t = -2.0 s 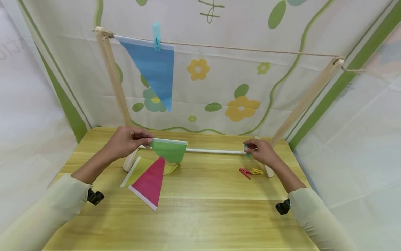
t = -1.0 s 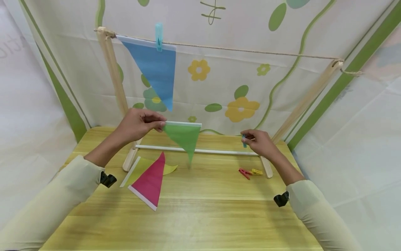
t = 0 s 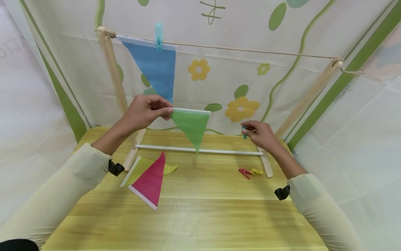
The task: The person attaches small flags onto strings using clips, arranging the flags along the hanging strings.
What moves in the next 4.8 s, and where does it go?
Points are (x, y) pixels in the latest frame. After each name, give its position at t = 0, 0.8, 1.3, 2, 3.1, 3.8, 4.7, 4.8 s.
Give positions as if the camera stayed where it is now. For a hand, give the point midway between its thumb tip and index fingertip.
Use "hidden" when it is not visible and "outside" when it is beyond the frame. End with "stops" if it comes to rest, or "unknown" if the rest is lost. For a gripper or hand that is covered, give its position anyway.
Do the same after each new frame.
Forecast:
green triangular flag: (193, 124) (194, 115) (197, 109) (198, 101) (200, 91) (204, 82) (209, 73) (209, 73)
light blue clothespin: (244, 132) (245, 126) (244, 121) (243, 116) (240, 101) (241, 86) (239, 78) (239, 76)
left hand: (170, 110) (172, 95) (173, 88) (173, 80) (175, 66) (178, 59) (181, 51) (181, 50)
right hand: (242, 128) (243, 121) (243, 116) (240, 111) (238, 94) (239, 80) (236, 70) (235, 69)

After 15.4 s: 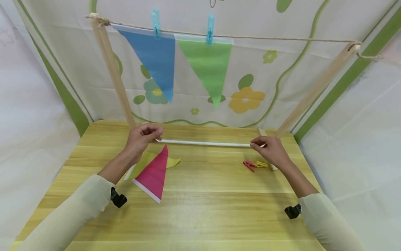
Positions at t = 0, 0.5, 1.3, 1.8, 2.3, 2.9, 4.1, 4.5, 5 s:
pink triangular flag: (154, 175) (154, 175) (154, 175) (154, 175) (155, 175) (157, 174) (156, 166) (158, 163) (159, 161)
yellow clothespin: (262, 165) (262, 165) (262, 165) (258, 162) (255, 161) stops
left hand: (160, 130) (159, 138) (160, 159) (155, 169) (147, 185) (147, 189) (148, 181) (151, 172) (150, 164)
right hand: (252, 144) (253, 151) (256, 160) (257, 163) (255, 161) (255, 161) stops

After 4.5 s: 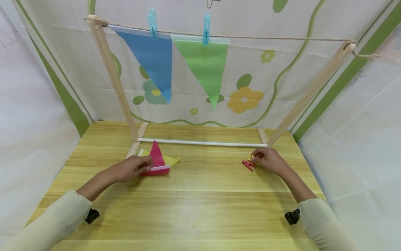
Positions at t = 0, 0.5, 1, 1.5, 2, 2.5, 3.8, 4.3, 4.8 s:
pink triangular flag: (157, 162) (158, 160) (162, 155) (164, 148) (167, 143) (170, 141) (175, 137) (180, 136) (186, 134)
yellow clothespin: (252, 158) (253, 157) (254, 156) (253, 153) (252, 149) (252, 146) (252, 142) (252, 139) (253, 135)
left hand: (150, 171) (149, 164) (150, 156) (151, 147) (152, 140) (156, 137) (161, 129) (166, 126) (172, 124)
right hand: (252, 159) (253, 157) (255, 155) (253, 152) (251, 148) (251, 147) (250, 141) (251, 136) (251, 133)

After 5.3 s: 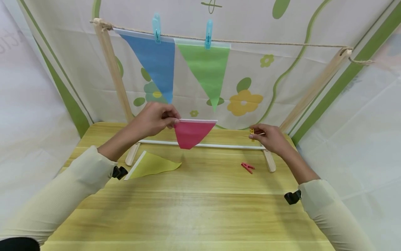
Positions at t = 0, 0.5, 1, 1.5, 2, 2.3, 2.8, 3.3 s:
pink triangular flag: (192, 132) (196, 129) (204, 126) (210, 119) (217, 112) (219, 109) (224, 105) (227, 100)
yellow clothespin: (253, 134) (252, 130) (253, 126) (255, 117) (256, 111) (259, 104) (264, 94) (272, 77)
left hand: (178, 122) (181, 118) (190, 115) (196, 107) (201, 99) (204, 94) (209, 90) (213, 85)
right hand: (250, 132) (250, 129) (251, 125) (253, 117) (255, 108) (257, 101) (264, 89) (270, 71)

